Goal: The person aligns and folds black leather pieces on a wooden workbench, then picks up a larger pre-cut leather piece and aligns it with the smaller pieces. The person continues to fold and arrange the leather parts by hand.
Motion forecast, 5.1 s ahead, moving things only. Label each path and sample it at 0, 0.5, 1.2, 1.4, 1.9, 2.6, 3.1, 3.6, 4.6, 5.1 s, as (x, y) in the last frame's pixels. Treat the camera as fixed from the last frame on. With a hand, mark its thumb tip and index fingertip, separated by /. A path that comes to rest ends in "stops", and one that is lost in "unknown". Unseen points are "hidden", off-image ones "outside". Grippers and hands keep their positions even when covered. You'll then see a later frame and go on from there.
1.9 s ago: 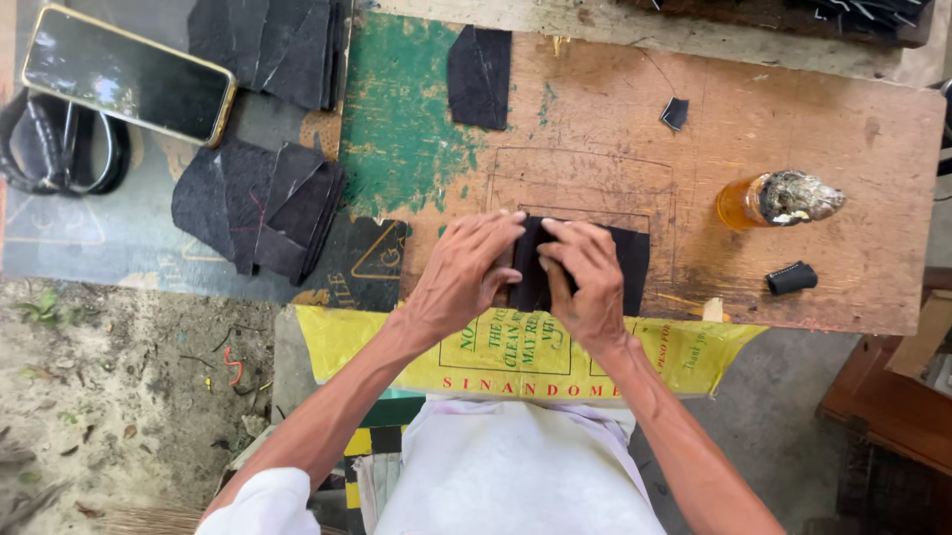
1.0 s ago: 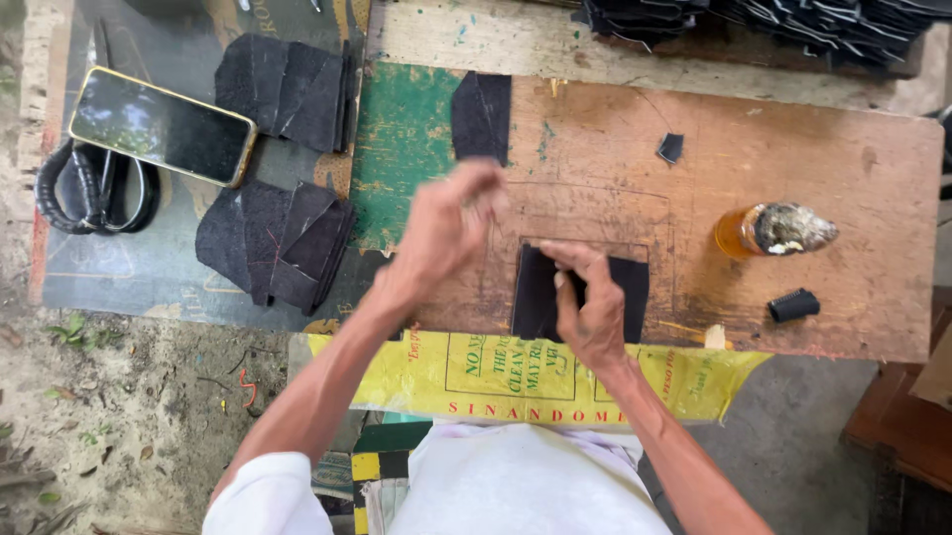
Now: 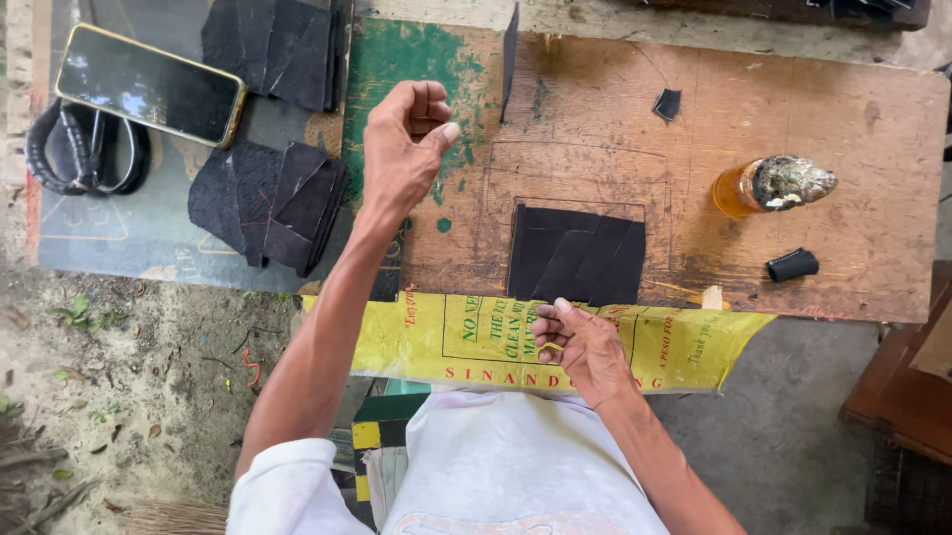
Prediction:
wide angular black leather piece: (509, 62) (508, 40) (436, 172) (484, 175) (476, 229) (449, 216) (436, 187) (436, 187) (427, 198) (464, 214)
narrow tapered black leather piece: (493, 71) (493, 71) (493, 71) (493, 71) (493, 71) (493, 71) (498, 71) (466, 135) (537, 254) (542, 260)
left hand: (461, 116)/(452, 81) (508, 49)/outside (441, 175)/(417, 132) (488, 178)/(475, 144) (471, 243)/(489, 229) (451, 238)/(435, 198) (498, 67)/(483, 7) (460, 126)/(465, 116) (438, 222)/(421, 197) (459, 232)/(462, 210)
right hand: (563, 303)/(541, 312) (545, 328)/(534, 323) (544, 262)/(541, 249) (536, 219)/(537, 188) (541, 250)/(544, 222) (527, 269)/(532, 223) (529, 258)/(536, 224) (518, 264)/(522, 219) (542, 254)/(534, 246) (547, 263)/(539, 247)

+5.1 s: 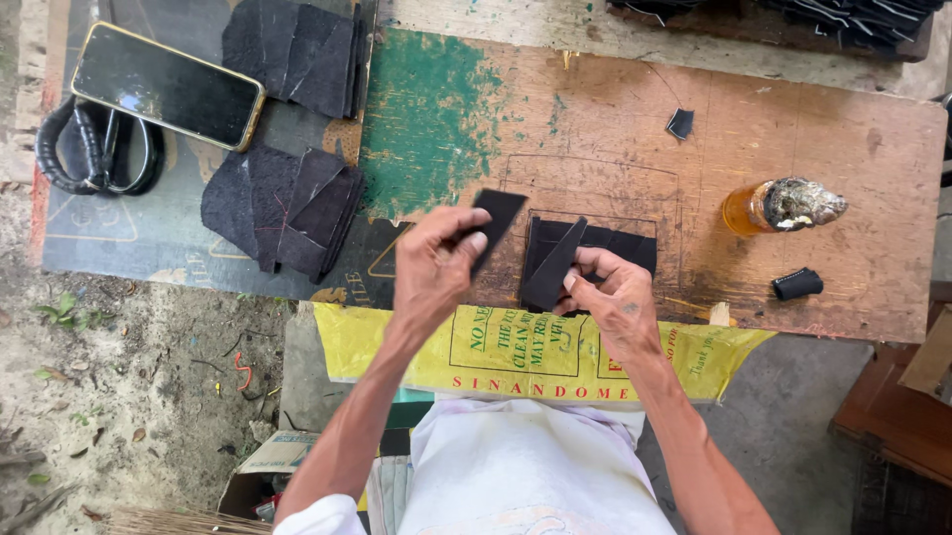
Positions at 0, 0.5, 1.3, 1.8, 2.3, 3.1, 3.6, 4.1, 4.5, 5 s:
wide angular black leather piece: (492, 223) (523, 256) (529, 259) (531, 262) (532, 260) (531, 263) (532, 261) (527, 260) stops
left hand: (480, 240)/(484, 219) (539, 278)/(535, 271) (522, 287)/(534, 240) (521, 295)/(534, 238) (524, 295)/(532, 235) (528, 296)/(532, 236) (528, 297)/(532, 235) (526, 296)/(528, 234) stops
right hand: (566, 273)/(558, 257) (553, 292)/(554, 267) (565, 286)/(569, 263) (565, 294)/(574, 263) (564, 293)/(575, 263) (563, 294)/(576, 263) (559, 301)/(575, 262) stops

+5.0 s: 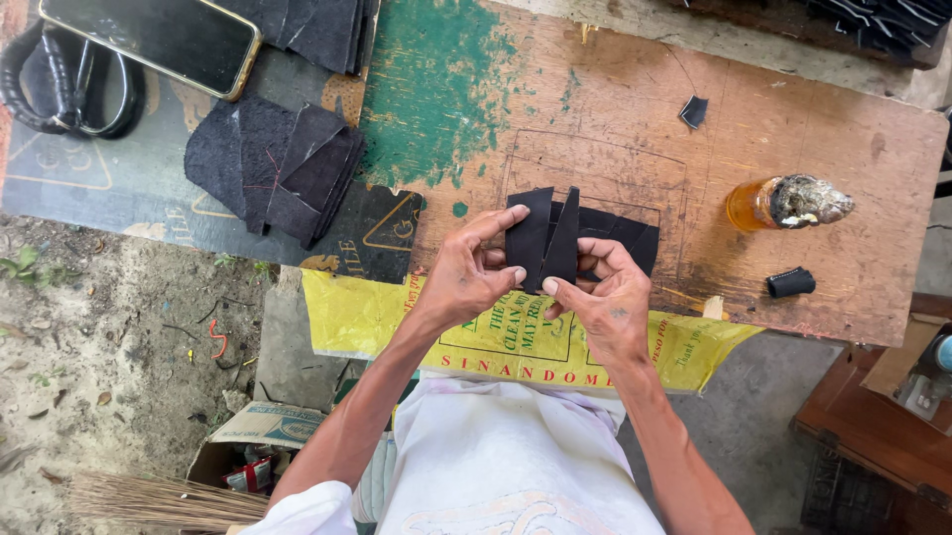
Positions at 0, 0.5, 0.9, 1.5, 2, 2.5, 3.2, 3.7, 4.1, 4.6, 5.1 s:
wide angular black leather piece: (528, 236) (527, 238) (526, 236) (530, 234) (535, 230) (531, 231) (537, 242) (536, 241) (540, 248) (535, 248) (537, 257)
narrow tapered black leather piece: (562, 245) (561, 247) (563, 246) (557, 248) (569, 244) (569, 242) (567, 249) (570, 246) (567, 253) (565, 253) (567, 265)
left hand: (519, 275)/(526, 209) (518, 276)/(526, 210) (521, 272)/(525, 209) (533, 284)/(528, 205) (534, 280)/(531, 206) (529, 272)/(527, 204) (533, 280)/(546, 226) (536, 274)/(547, 225) stops
right hand: (550, 280)/(572, 244) (549, 281)/(571, 247) (549, 278)/(575, 244) (585, 263)/(582, 249) (556, 279)/(568, 249) (550, 283)/(569, 245) (560, 287)/(566, 252) stops

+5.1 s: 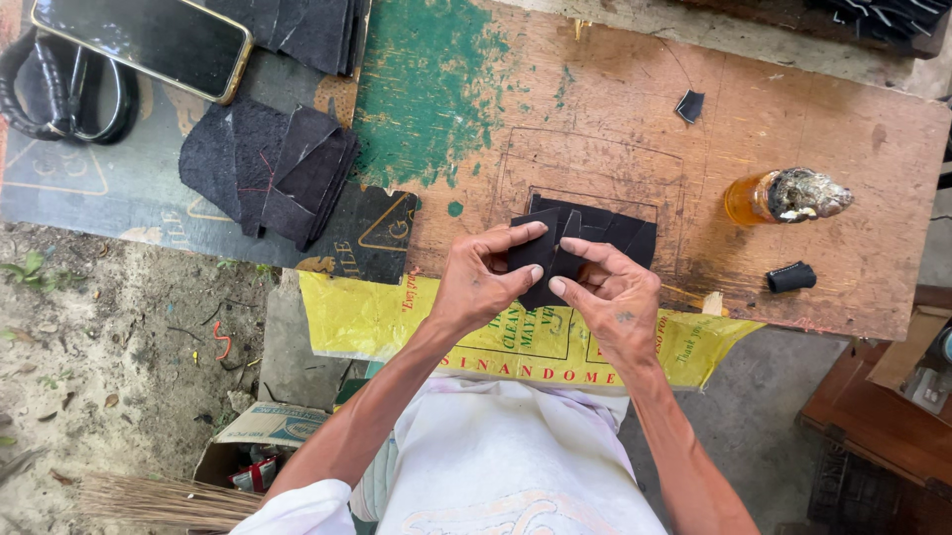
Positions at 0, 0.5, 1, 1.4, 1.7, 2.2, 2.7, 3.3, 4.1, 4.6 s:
wide angular black leather piece: (533, 254) (532, 259) (531, 258) (531, 263) (529, 265) (529, 277) (529, 282) (531, 288) stops
narrow tapered black leather piece: (562, 262) (559, 265) (560, 264) (557, 269) (554, 271) (555, 276) (556, 282) (558, 290) (558, 295) (551, 295)
left hand: (538, 273)/(545, 227) (537, 277)/(546, 234) (536, 273)/(542, 228) (537, 273)/(542, 232) (533, 271)/(539, 234) (533, 258)/(544, 233) (536, 272)/(543, 243) stops

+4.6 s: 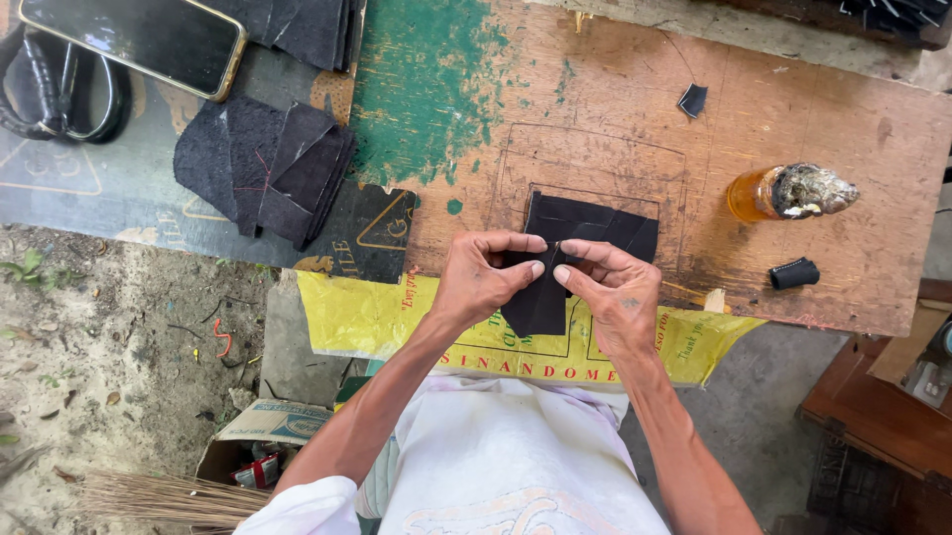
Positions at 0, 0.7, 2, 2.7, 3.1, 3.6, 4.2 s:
wide angular black leather piece: (528, 291) (529, 295) (525, 280) (536, 265) (528, 264) (474, 237) (483, 231)
narrow tapered black leather piece: (553, 294) (553, 300) (550, 287) (562, 275) (551, 289) (496, 247) (502, 244)
left hand: (539, 268)/(542, 246) (542, 257)/(539, 238) (534, 251)/(526, 228) (545, 261)/(534, 228) (544, 270)/(532, 233) (480, 257)/(477, 205) (472, 267)/(481, 192)
right hand: (559, 274)/(566, 248) (566, 266)/(582, 234) (574, 262)/(585, 226) (572, 260)/(568, 251) (553, 264)/(552, 268) (524, 263)/(535, 211) (529, 272)/(538, 203)

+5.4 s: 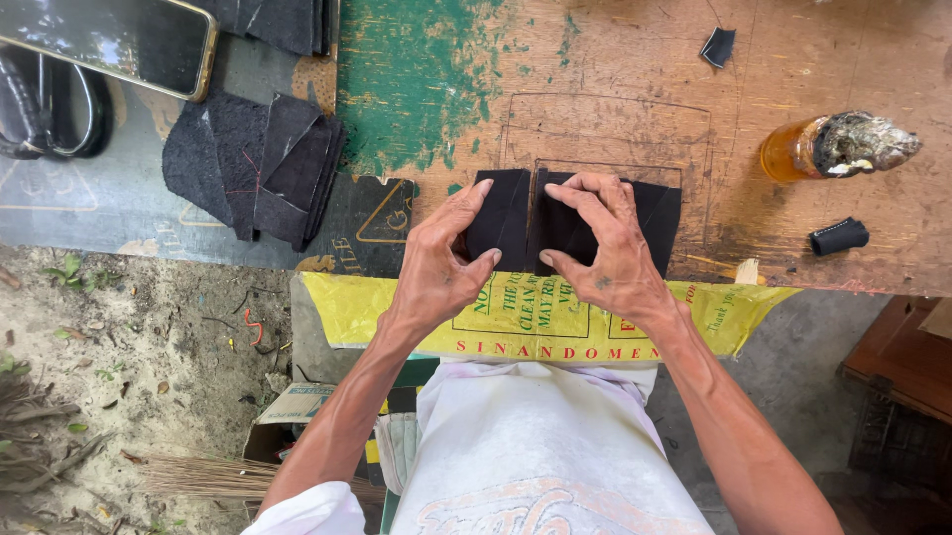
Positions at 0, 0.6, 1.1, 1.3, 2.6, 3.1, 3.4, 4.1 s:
left hand: (491, 256)/(484, 187) (498, 258)/(498, 192) (498, 261)/(497, 221) (497, 262)/(494, 225) (502, 252)/(503, 205) stops
right hand: (549, 261)/(553, 192) (538, 266)/(541, 245) (548, 289)/(535, 262) (550, 292)/(535, 262) (549, 301)/(529, 263) (550, 305)/(529, 264) (550, 304)/(531, 263) (545, 308)/(529, 281)

